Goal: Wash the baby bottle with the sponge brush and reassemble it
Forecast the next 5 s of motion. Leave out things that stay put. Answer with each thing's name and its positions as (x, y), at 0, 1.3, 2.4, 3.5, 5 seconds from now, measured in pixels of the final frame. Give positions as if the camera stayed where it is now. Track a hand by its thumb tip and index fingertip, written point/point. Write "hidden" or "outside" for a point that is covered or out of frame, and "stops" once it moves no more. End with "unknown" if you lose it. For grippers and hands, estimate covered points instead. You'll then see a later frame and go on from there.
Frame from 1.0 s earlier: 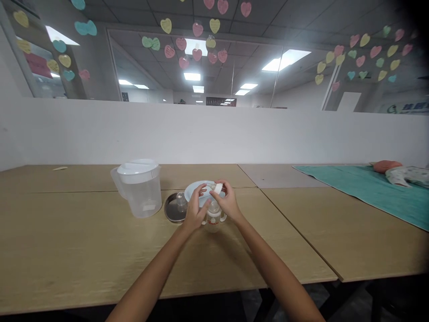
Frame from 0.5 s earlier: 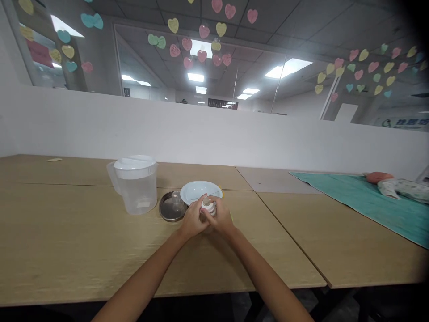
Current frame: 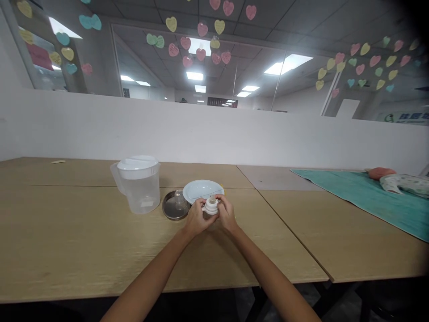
clear dome bottle cap: (179, 199) (179, 199) (179, 199) hidden (210, 197)
left hand: (215, 216)/(207, 201) (212, 213)/(211, 198) (215, 214)/(211, 195) (185, 195)/(185, 185) (209, 205)/(207, 191)
right hand: (220, 204)/(214, 199) (210, 216)/(207, 213) (216, 208)/(222, 189) (207, 206)/(214, 198) (208, 211)/(215, 192)

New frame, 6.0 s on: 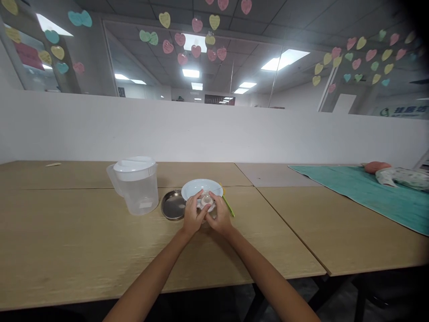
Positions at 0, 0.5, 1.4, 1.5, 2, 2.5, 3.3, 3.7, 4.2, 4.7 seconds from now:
clear dome bottle cap: (206, 199) (208, 199) (209, 199) (209, 198) (209, 198) (209, 198) (218, 189) (219, 189) (236, 182) (216, 194)
left hand: (208, 205)/(202, 192) (208, 208)/(200, 189) (210, 210)/(207, 197) (210, 210)/(207, 197) (211, 210)/(207, 197) stops
right hand: (207, 210)/(210, 193) (209, 212)/(214, 191) (208, 204)/(211, 194) (208, 204)/(211, 194) (210, 204)/(210, 194) (208, 203)/(210, 193) (219, 193)/(218, 186) (221, 192)/(216, 187) (235, 186)/(238, 178) (222, 198)/(219, 185)

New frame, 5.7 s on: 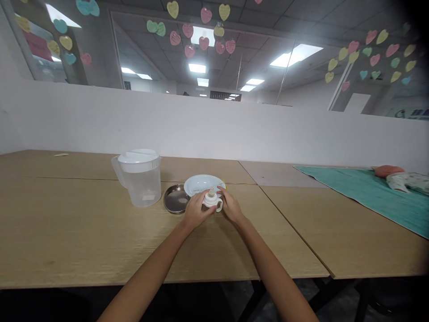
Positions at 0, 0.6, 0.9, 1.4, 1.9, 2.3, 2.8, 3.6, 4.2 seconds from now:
white screw collar ring: (211, 198) (211, 197) (212, 197) (212, 198) (211, 197) (211, 198) (230, 183) (237, 178) (222, 186)
silicone bottle nipple: (212, 192) (211, 191) (212, 192) (212, 192) (211, 192) (213, 196) (232, 182) (245, 178) (223, 185)
right hand: (222, 198)/(217, 187) (209, 202)/(213, 194) (210, 201)/(212, 194) (224, 192)/(220, 188) (222, 194)/(224, 182) (212, 201)/(211, 195) (229, 186)/(229, 181) (241, 181)/(239, 179) (219, 187)/(222, 181)

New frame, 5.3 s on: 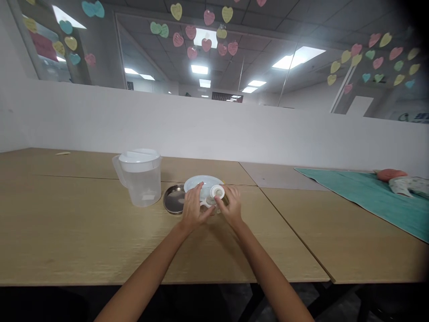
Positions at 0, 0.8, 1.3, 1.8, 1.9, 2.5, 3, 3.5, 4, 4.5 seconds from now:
white screw collar ring: (217, 192) (213, 208) (211, 212) (211, 209) (211, 210) (194, 190) (195, 194) stops
silicone bottle nipple: (218, 192) (214, 203) (212, 211) (211, 208) (211, 209) (235, 192) (219, 191) hidden hidden hidden
left hand: (214, 207)/(203, 184) (215, 212)/(215, 198) (219, 216)/(217, 201) (216, 214)/(214, 200) (217, 217)/(217, 202) (197, 194)/(192, 183) (198, 195)/(196, 189) (199, 195)/(198, 192) (165, 182)/(129, 182) (158, 186)/(124, 186)
right hand: (216, 197)/(218, 187) (210, 208)/(210, 202) (217, 206)/(210, 208) (218, 207)/(212, 193) (220, 209)/(213, 195) (228, 189)/(235, 188) (222, 192)/(218, 190) (223, 192)/(221, 191) (223, 195)/(218, 194) (209, 208)/(210, 199)

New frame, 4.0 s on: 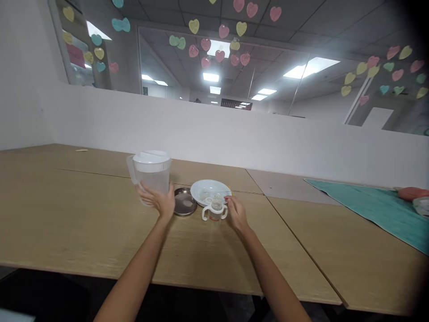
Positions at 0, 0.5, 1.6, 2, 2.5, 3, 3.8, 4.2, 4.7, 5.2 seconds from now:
clear pitcher with white lid: (153, 177) (152, 176) (161, 168) (178, 173) (186, 178) (165, 170) (151, 176) (155, 175) stops
yellow sponge brush with green handle: hidden hidden hidden hidden hidden hidden hidden hidden (231, 202) (241, 199)
left hand: (174, 183)/(141, 181) (166, 187)/(135, 184) (177, 187)/(144, 181) (181, 192)/(155, 177) (183, 195)/(170, 179) (176, 188)/(145, 178) (168, 189)/(137, 186) (171, 188)/(141, 181) (205, 196)/(206, 198) (206, 191)/(203, 188)
right hand: (229, 200)/(224, 199) (215, 213)/(216, 203) (214, 211)/(216, 202) (215, 211)/(216, 202) (215, 210)/(216, 202) (214, 211)/(217, 202) (214, 211)/(216, 202) (234, 199)/(232, 194) (234, 211)/(233, 204) (241, 203)/(238, 202)

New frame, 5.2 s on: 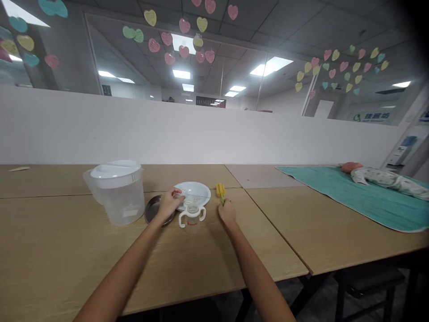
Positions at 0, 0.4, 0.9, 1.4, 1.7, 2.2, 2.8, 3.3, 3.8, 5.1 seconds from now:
clear dome bottle cap: (178, 194) (174, 199) hidden hidden hidden (169, 194) (166, 193) (159, 195) (162, 197) (171, 193)
yellow sponge brush with green handle: (222, 198) (221, 187) (204, 187) (192, 198) (201, 191) (197, 198) (193, 200) (204, 190) (205, 190) (200, 195)
right hand: (222, 202)/(219, 202) (224, 197)/(224, 191) (213, 198)/(211, 201) (204, 205)/(200, 199) (210, 201)/(208, 195) (211, 202)/(207, 202) (208, 204)/(204, 203) (215, 199)/(212, 196) (215, 199)/(212, 197) (215, 198)/(215, 205)

